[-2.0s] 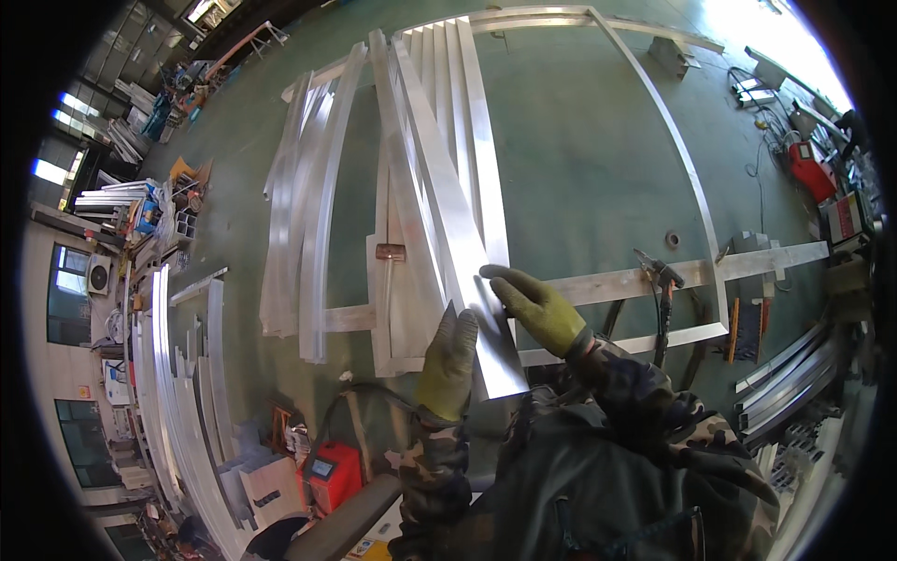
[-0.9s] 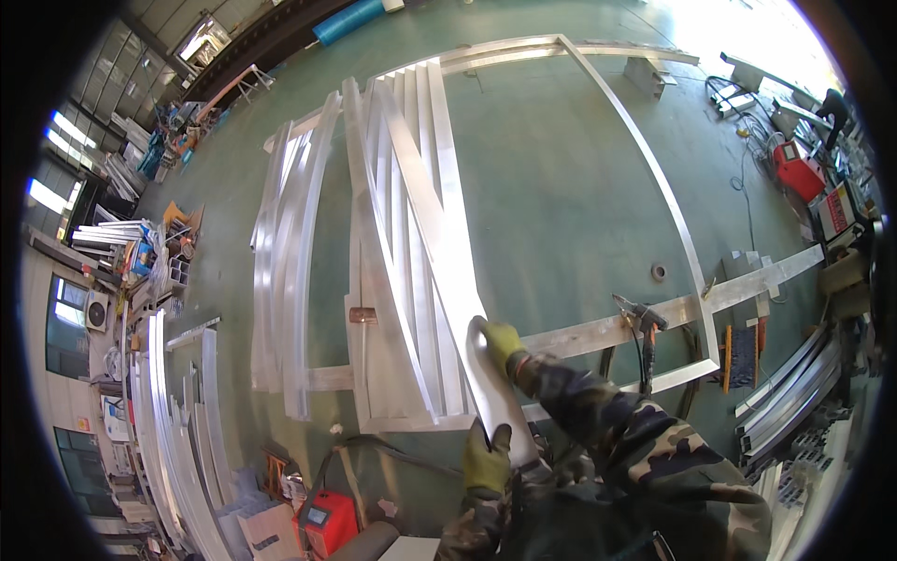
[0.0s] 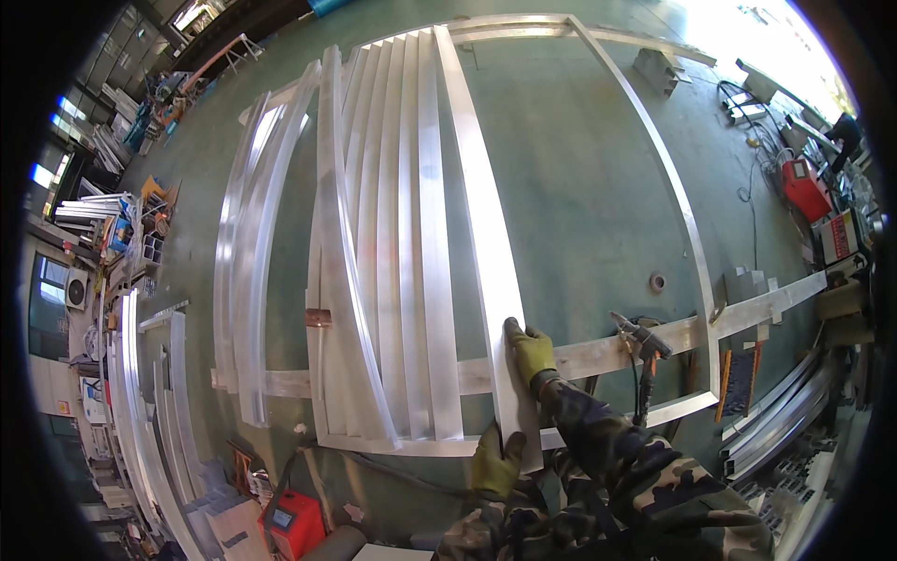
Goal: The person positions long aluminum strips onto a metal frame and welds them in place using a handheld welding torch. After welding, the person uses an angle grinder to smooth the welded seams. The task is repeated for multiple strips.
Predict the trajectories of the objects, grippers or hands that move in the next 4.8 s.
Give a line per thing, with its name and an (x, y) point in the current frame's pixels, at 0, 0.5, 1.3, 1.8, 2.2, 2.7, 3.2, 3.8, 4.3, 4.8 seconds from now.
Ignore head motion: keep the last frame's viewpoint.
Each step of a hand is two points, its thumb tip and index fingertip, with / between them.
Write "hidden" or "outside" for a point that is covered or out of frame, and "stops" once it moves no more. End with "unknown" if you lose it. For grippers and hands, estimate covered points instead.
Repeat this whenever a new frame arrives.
long aluminum strip: (485, 217) (481, 220) (485, 276) (484, 339) (479, 355) (480, 363) (482, 370) stops
left hand: (522, 433)/(500, 420) (520, 431)/(500, 416) (496, 420)/(484, 415) (484, 414)/(471, 411) (481, 411)/(460, 409) stops
right hand: (510, 318)/(510, 336) (508, 322)/(508, 339) (497, 338)/(497, 326) (501, 421)/(505, 421) (493, 423)/(498, 421) (492, 427)/(493, 427) (490, 429)/(493, 429) (489, 428)/(492, 429) (491, 429)/(496, 427) (490, 425)/(493, 420)

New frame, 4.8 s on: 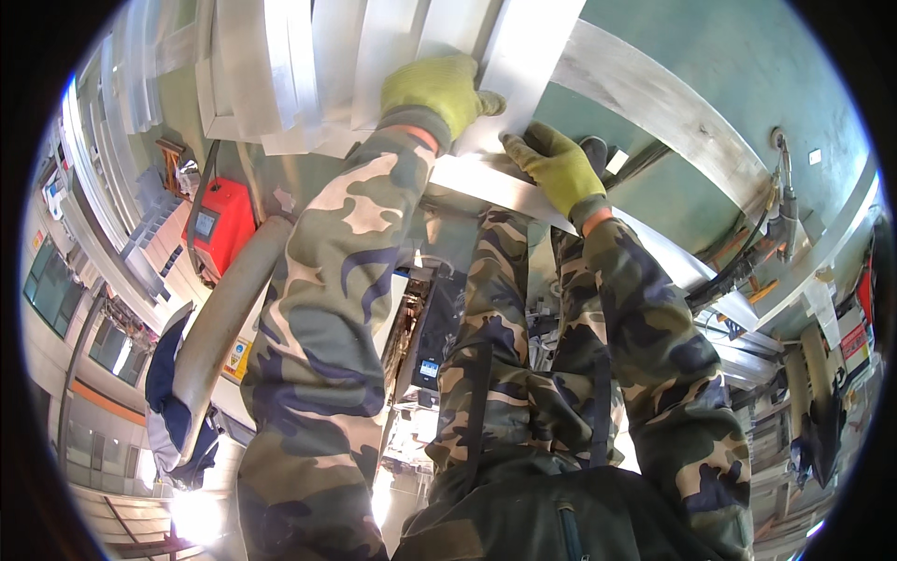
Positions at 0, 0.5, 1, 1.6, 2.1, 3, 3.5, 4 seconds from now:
long aluminum strip: (531, 39) (544, 28) (533, 14) (528, 26) (531, 22) (520, 36) (519, 40) (518, 43)
handheld welding torch: (786, 213) (786, 213) (795, 238) (779, 167) (803, 246) (571, 147) (554, 153) (556, 153)
left hand: (500, 105)/(461, 82) (490, 99)/(462, 75) (478, 105)/(439, 89) (488, 106)/(445, 80) stops
right hand: (510, 142)/(514, 130) (778, 292)/(780, 288) (768, 248)/(764, 243) (774, 205)/(751, 159) (796, 286)/(788, 267) (604, 185)/(597, 155) (585, 192)/(572, 154) (590, 194)/(574, 154)

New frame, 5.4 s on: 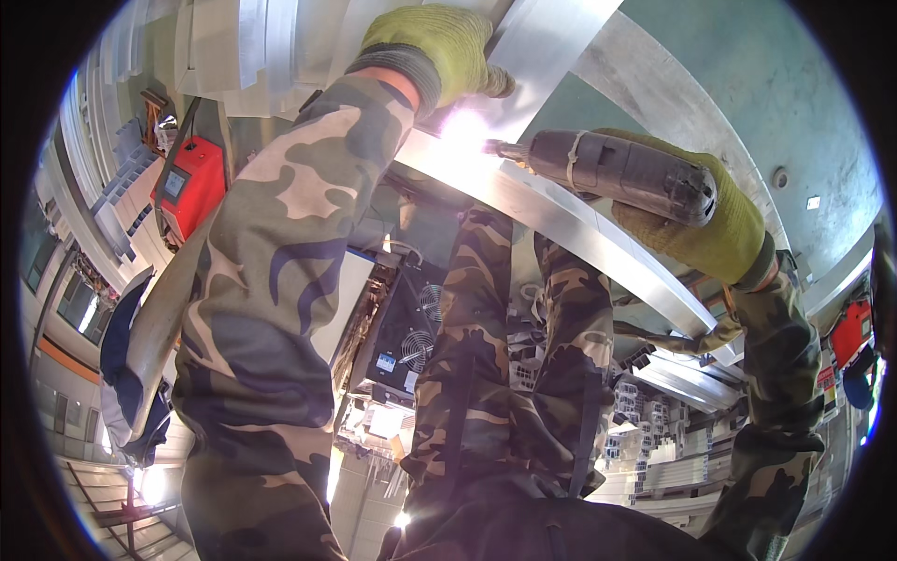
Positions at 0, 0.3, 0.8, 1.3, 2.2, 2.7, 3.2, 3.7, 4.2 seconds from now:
long aluminum strip: (552, 35) (556, 36) (556, 41) (555, 44) (522, 57) stops
handheld welding torch: (617, 171) (626, 175) (633, 179) (639, 186) (644, 170) (614, 179) (613, 182) (609, 187) (612, 192)
left hand: (507, 82)/(461, 47) (508, 79)/(467, 43) (510, 80)/(468, 41) (504, 80)/(464, 42) (501, 183)/(513, 183) (547, 184)/(574, 209) (545, 186)/(574, 212) (545, 189)/(571, 205) (549, 191)/(572, 202)
right hand: (629, 216)/(607, 160) (639, 218)/(618, 163) (642, 220)/(624, 165) (643, 225)/(629, 171) (638, 226)/(634, 183) (615, 229)/(605, 174) (613, 231)/(602, 168) stops

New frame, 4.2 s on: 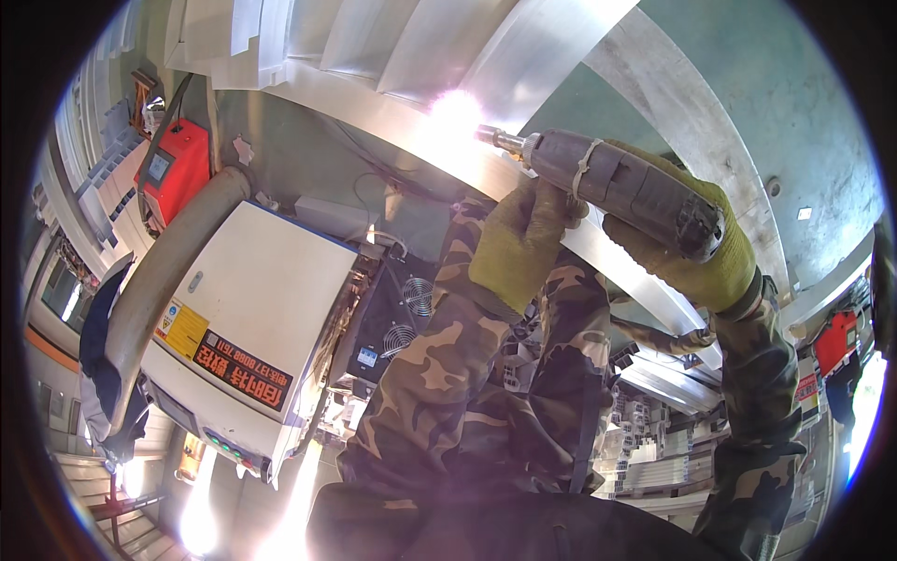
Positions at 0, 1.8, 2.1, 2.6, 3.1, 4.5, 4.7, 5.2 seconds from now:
handheld welding torch: (621, 187) (626, 178) (629, 177) (627, 180) (624, 184) (750, 193) (848, 260) (796, 436)
left hand: (554, 183)/(575, 196) (555, 180)/(577, 195) (556, 180)/(580, 196) (556, 184)/(577, 198) (554, 181)/(572, 190) (653, 342)/(650, 281) (683, 403)/(693, 319) (511, 488)/(549, 391)
right hand: (617, 230)/(609, 161) (618, 227)/(612, 172) (622, 225)/(616, 182) (620, 227)/(612, 175) (620, 229)/(611, 173) (713, 256)/(706, 233) (841, 299)/(816, 259) (795, 423)/(797, 380)

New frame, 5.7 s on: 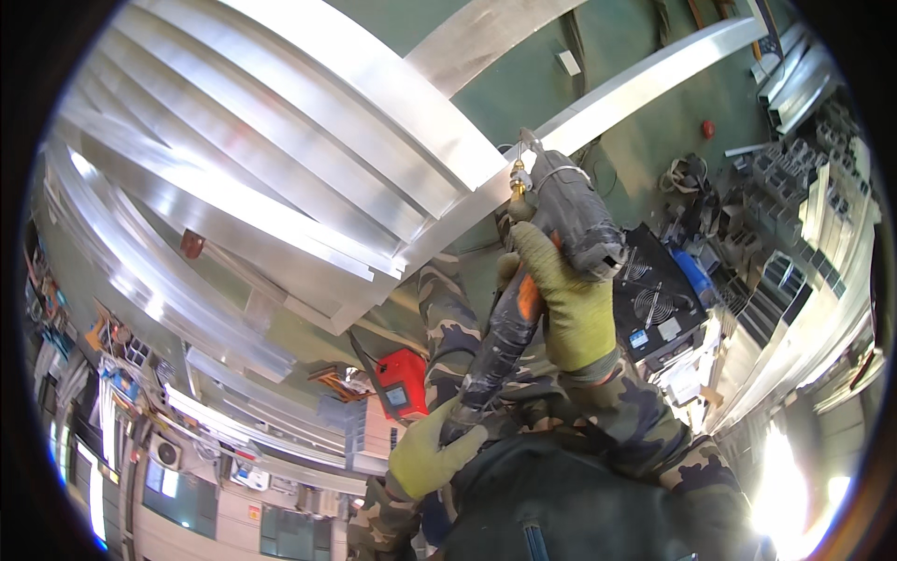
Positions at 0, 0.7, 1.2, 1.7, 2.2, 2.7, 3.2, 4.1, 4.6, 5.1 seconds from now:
handheld welding torch: (568, 210) (470, 291) (427, 296) (400, 287) stops
left hand: (481, 430)/(468, 402) (382, 424)/(382, 415) (359, 418)/(367, 411) (346, 414)/(357, 410) (349, 413)/(357, 406) (352, 411)/(363, 395) (350, 414)/(366, 391) (349, 424)/(369, 389) (350, 422)/(369, 396) (348, 420)/(365, 397)
right hand: (519, 238)/(523, 221) (412, 304)/(449, 270) (389, 299)/(442, 253) (369, 309)/(451, 249) stops

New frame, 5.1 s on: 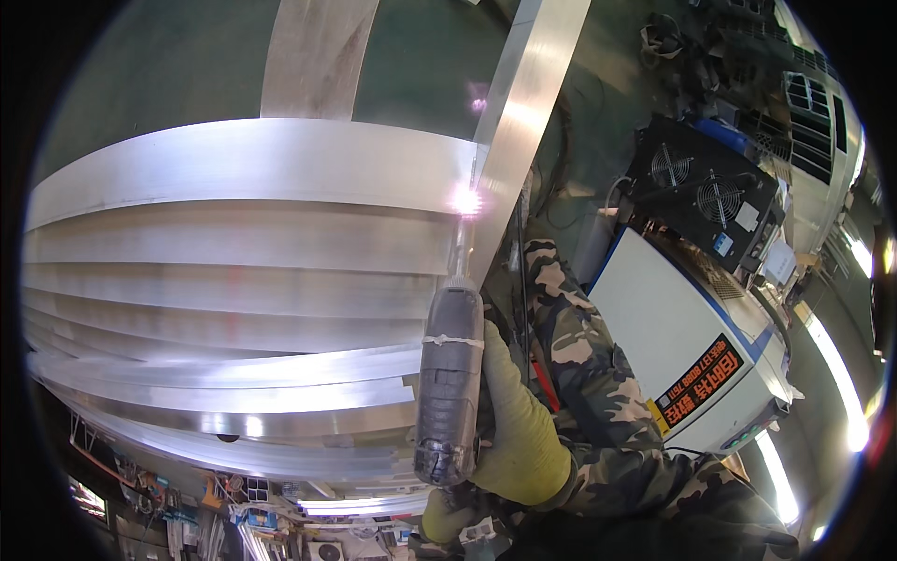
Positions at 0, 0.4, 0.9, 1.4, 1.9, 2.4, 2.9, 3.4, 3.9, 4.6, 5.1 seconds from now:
handheld welding torch: (451, 372) (454, 377) (454, 382) (455, 378) (444, 374) (447, 379) (450, 377) (440, 408) (584, 312) hidden hidden
left hand: (471, 511)/(479, 478) (473, 516)/(480, 484) (471, 514)/(476, 478) (474, 514)/(480, 476) (465, 513)/(471, 475) (463, 518)/(473, 479) (464, 515)/(473, 482) (475, 517)/(475, 487) (552, 506)/(550, 476) (720, 507)/(714, 449) (495, 419)/(488, 393)
right hand: (433, 450)/(489, 317) (432, 455)/(490, 324) (430, 460)/(485, 327) (432, 458)/(490, 321) (423, 452)/(483, 317) (423, 452)/(487, 318) (425, 451)/(481, 324) (432, 478)/(473, 346) (551, 408)/(553, 344) unknown

